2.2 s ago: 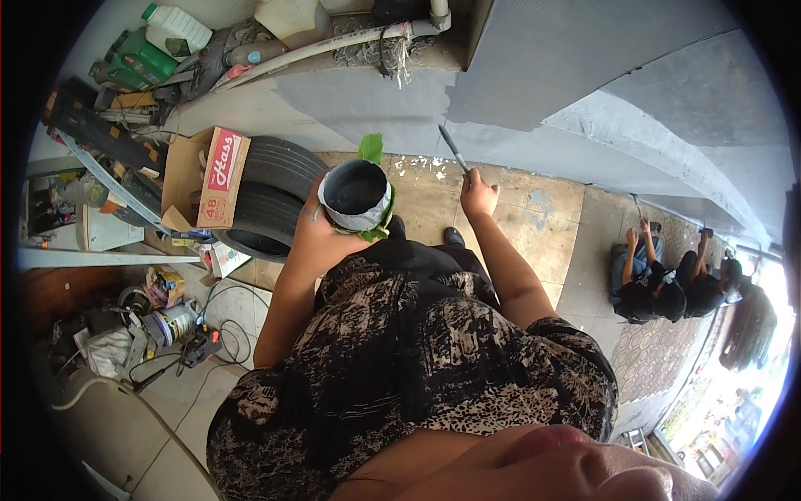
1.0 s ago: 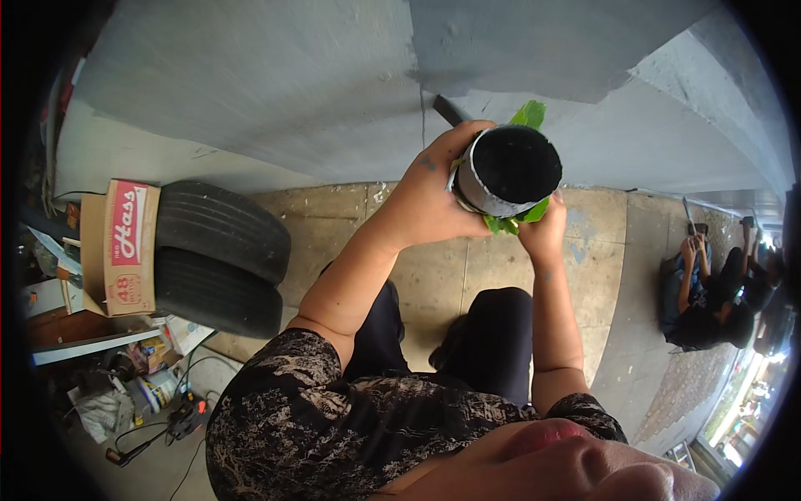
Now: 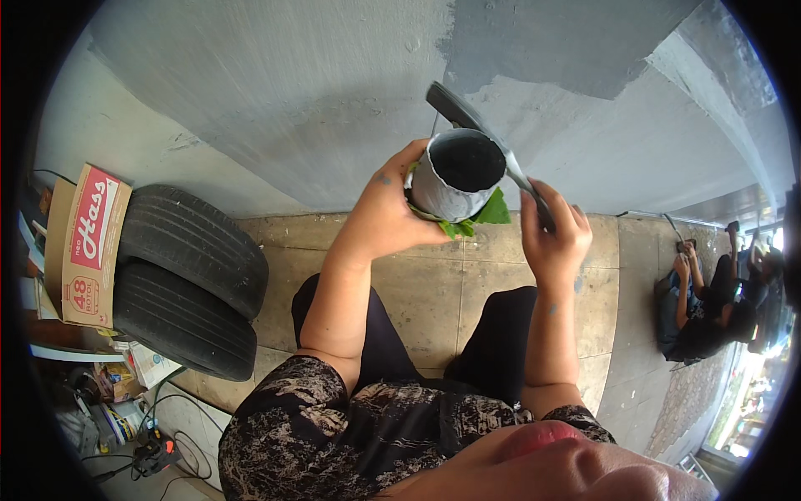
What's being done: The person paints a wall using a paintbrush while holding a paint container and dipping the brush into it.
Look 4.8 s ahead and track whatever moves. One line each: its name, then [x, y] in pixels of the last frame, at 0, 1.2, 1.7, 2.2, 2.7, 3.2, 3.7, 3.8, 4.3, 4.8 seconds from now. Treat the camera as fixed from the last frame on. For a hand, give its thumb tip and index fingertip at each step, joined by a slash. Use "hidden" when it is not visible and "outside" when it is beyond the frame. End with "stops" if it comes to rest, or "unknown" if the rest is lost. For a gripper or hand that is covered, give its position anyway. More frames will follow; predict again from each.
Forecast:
gray paint cup wrapped in green leaves: [456, 177] [449, 193] [456, 190] [461, 190] [457, 189] [463, 187] [459, 200] [464, 204] [458, 210] [456, 222]
gray paintbrush: [496, 143] [580, 152] [603, 161] [596, 161] [589, 158] [582, 162] [584, 173] [543, 164] [503, 154] [496, 142]
left hand: [461, 229]/[448, 146] [443, 244]/[448, 165] [455, 243]/[454, 161] [459, 241]/[457, 160] [452, 239]/[450, 160] [456, 238]/[455, 156] [446, 248]/[451, 169] [448, 251]/[455, 170] [435, 256]/[450, 175] [429, 269]/[458, 188]
right hand: [533, 189]/[539, 180] [595, 186]/[601, 189] [615, 196]/[621, 198] [612, 200]/[618, 202] [608, 201]/[617, 202] [595, 203]/[603, 205] [595, 211]/[602, 213] [568, 203]/[577, 201] [540, 186]/[549, 187] [533, 173]/[541, 172]

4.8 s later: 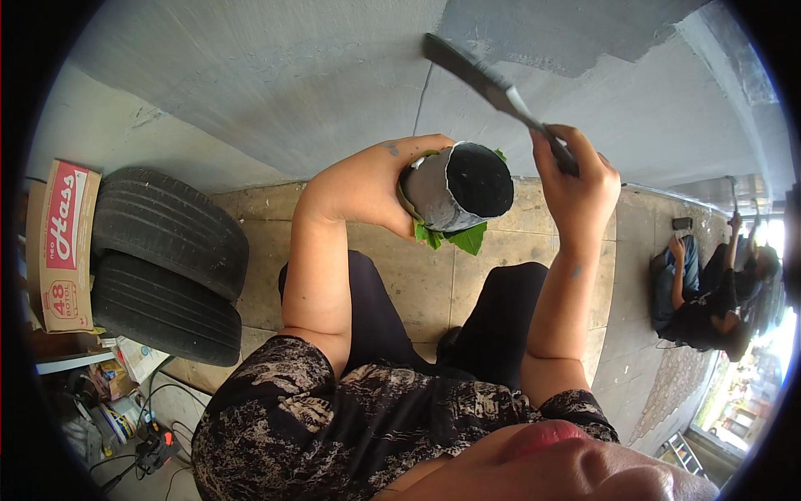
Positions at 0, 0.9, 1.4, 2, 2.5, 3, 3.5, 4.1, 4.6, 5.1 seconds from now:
gray paint cup wrapped in green leaves: [456, 188] [460, 187] [459, 195] [463, 206] [468, 209] [471, 214] [469, 215] [463, 214] stops
gray paintbrush: [503, 96] [512, 110] [512, 116] [563, 105] [568, 110] [595, 126] [579, 129] [586, 142] [604, 142] [617, 142]
left hand: [423, 243]/[458, 148] [422, 236]/[459, 150] [420, 247]/[462, 159] [421, 252]/[467, 167] [422, 255]/[473, 171] [423, 258]/[474, 180] [427, 260]/[478, 181] [420, 261]/[471, 178] stops
right hand: [546, 135]/[556, 134] [554, 151]/[564, 153] [545, 160]/[553, 161] [582, 151]/[591, 156] [584, 157]/[592, 160] [603, 163]/[597, 168] [582, 162]/[574, 169] [584, 176]/[573, 181] [595, 177]/[582, 179] [605, 179]/[591, 181]

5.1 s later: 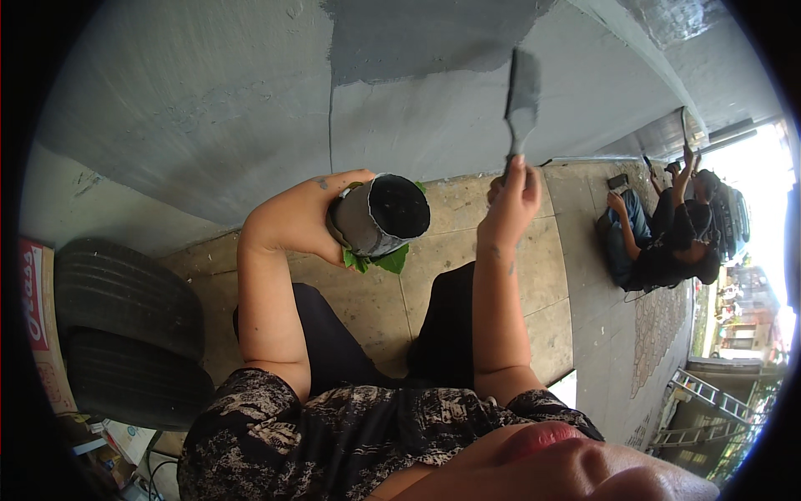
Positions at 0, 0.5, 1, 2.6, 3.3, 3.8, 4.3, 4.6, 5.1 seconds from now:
gray paintbrush: [521, 116] [503, 118] [472, 135] [407, 125] [412, 135] [421, 117] [428, 111] [412, 133] [397, 136]
left hand: [350, 271]/[385, 184] [349, 269]/[381, 183] [345, 269]/[377, 182] [345, 285]/[383, 202] [341, 277]/[380, 203] [341, 274]/[383, 202] [338, 281]/[380, 202] [332, 280]/[372, 199] [329, 275]/[374, 200]
right hand: [517, 154]/[504, 160] [508, 148]/[497, 156] [479, 167]/[472, 177] [432, 159]/[441, 162] [442, 162]/[452, 168] [445, 146]/[456, 154] [452, 146]/[463, 154] [447, 166]/[457, 172] [427, 169]/[438, 177]

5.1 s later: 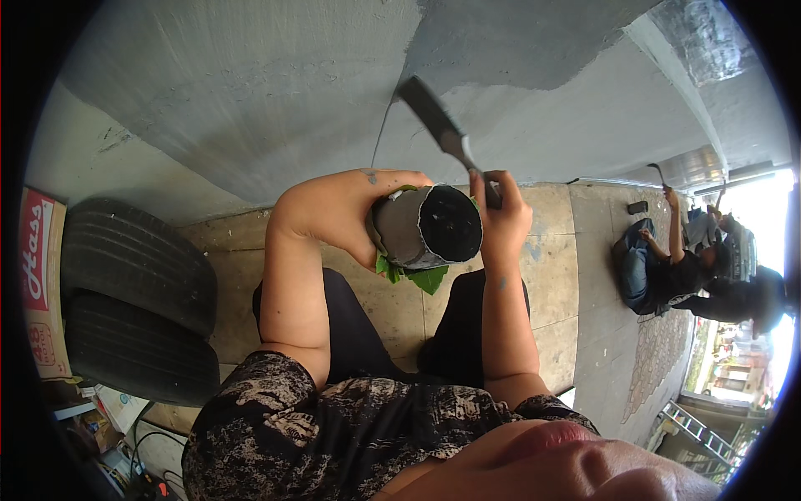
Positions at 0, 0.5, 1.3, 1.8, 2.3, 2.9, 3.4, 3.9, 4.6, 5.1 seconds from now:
gray paint cup wrapped in green leaves: [427, 228] [427, 227] [427, 227] [408, 162] [396, 183] [409, 176] stops
gray paintbrush: [452, 140] [473, 131] [459, 141] [490, 129] [492, 131] [512, 125] [517, 122] [520, 122] [564, 142] [551, 137]
left hand: [377, 270]/[431, 201] [375, 272]/[430, 190] [382, 275]/[434, 193] [419, 219]/[404, 150] [412, 219]/[383, 173] [423, 212]/[395, 164] [424, 213]/[394, 163] stops
right hand: [478, 177]/[487, 186] [491, 168]/[500, 180] [486, 173]/[496, 181] [524, 156]/[535, 160] [525, 157]/[534, 163] [535, 156]/[544, 167] [537, 154]/[544, 165] [529, 156]/[538, 167] [576, 172]/[582, 183] [559, 166]/[566, 176]

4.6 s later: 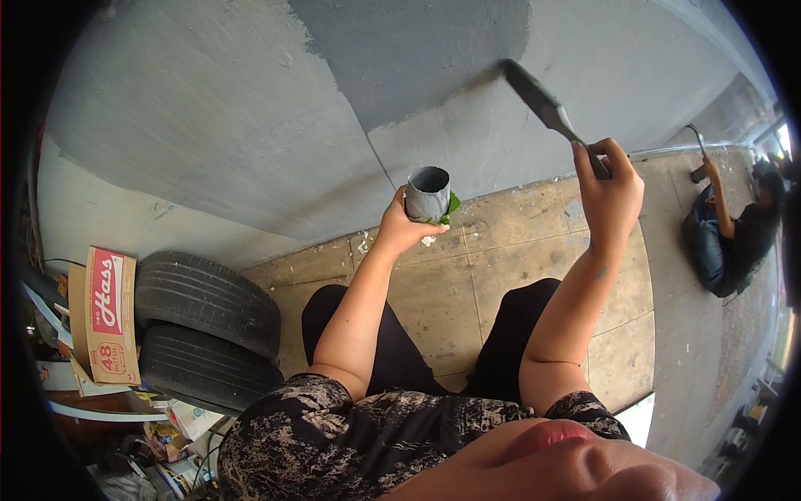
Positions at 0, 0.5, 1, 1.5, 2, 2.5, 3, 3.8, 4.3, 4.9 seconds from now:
gray paintbrush: [552, 114] [535, 113] [520, 120] [561, 113] [553, 108] [526, 113] [512, 114] [565, 120] stops
right hand: [575, 143]/[589, 154] [555, 142]/[568, 152] [544, 144]/[558, 152] [574, 140]/[587, 153] [566, 137]/[581, 149] [548, 142]/[563, 148] [546, 142]/[562, 149] [587, 147]/[601, 160] stops

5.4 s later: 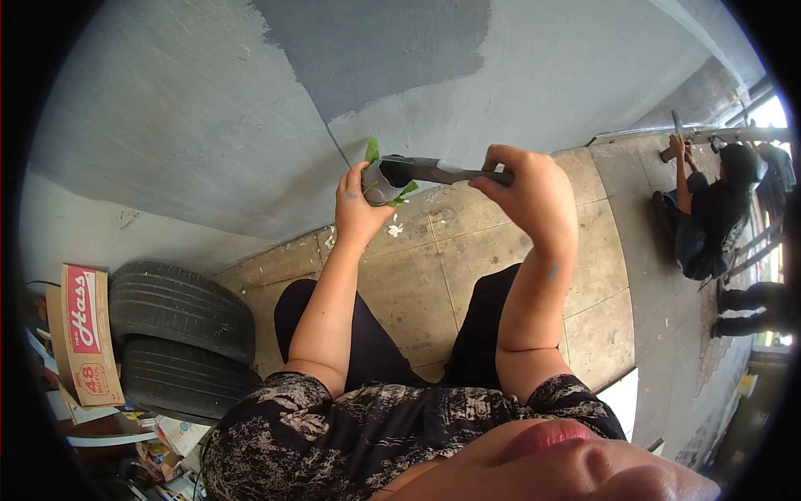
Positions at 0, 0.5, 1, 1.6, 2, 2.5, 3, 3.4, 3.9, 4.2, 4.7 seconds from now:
gray paint cup wrapped in green leaves: [386, 180] [382, 178] [382, 177] [380, 184] [383, 184] [360, 173] [378, 176] [374, 174] [354, 176] [348, 169] [349, 116]
gray paintbrush: [441, 173] [426, 171] [435, 179] [403, 192] [413, 187] [393, 169] [402, 158] [392, 158] [396, 166] [422, 146] [350, 82]
left hand: [392, 205]/[367, 163] [384, 203]/[361, 162] [378, 203]/[357, 161] [386, 196]/[360, 159] [371, 192]/[359, 161] [377, 193]/[341, 156] [392, 202]/[363, 163] [395, 199]/[364, 164] [384, 202]/[349, 167] [380, 186]/[344, 147] [365, 173]/[358, 134]
right hand: [481, 180]/[495, 171] [463, 183]/[475, 175] [474, 191]/[484, 178] [424, 200]/[430, 192] [432, 182]/[434, 180] [404, 170]/[416, 158] [409, 166]/[411, 149] [414, 167]/[411, 146] [402, 183]/[405, 158] [411, 171]/[410, 139] [374, 115]/[349, 105]

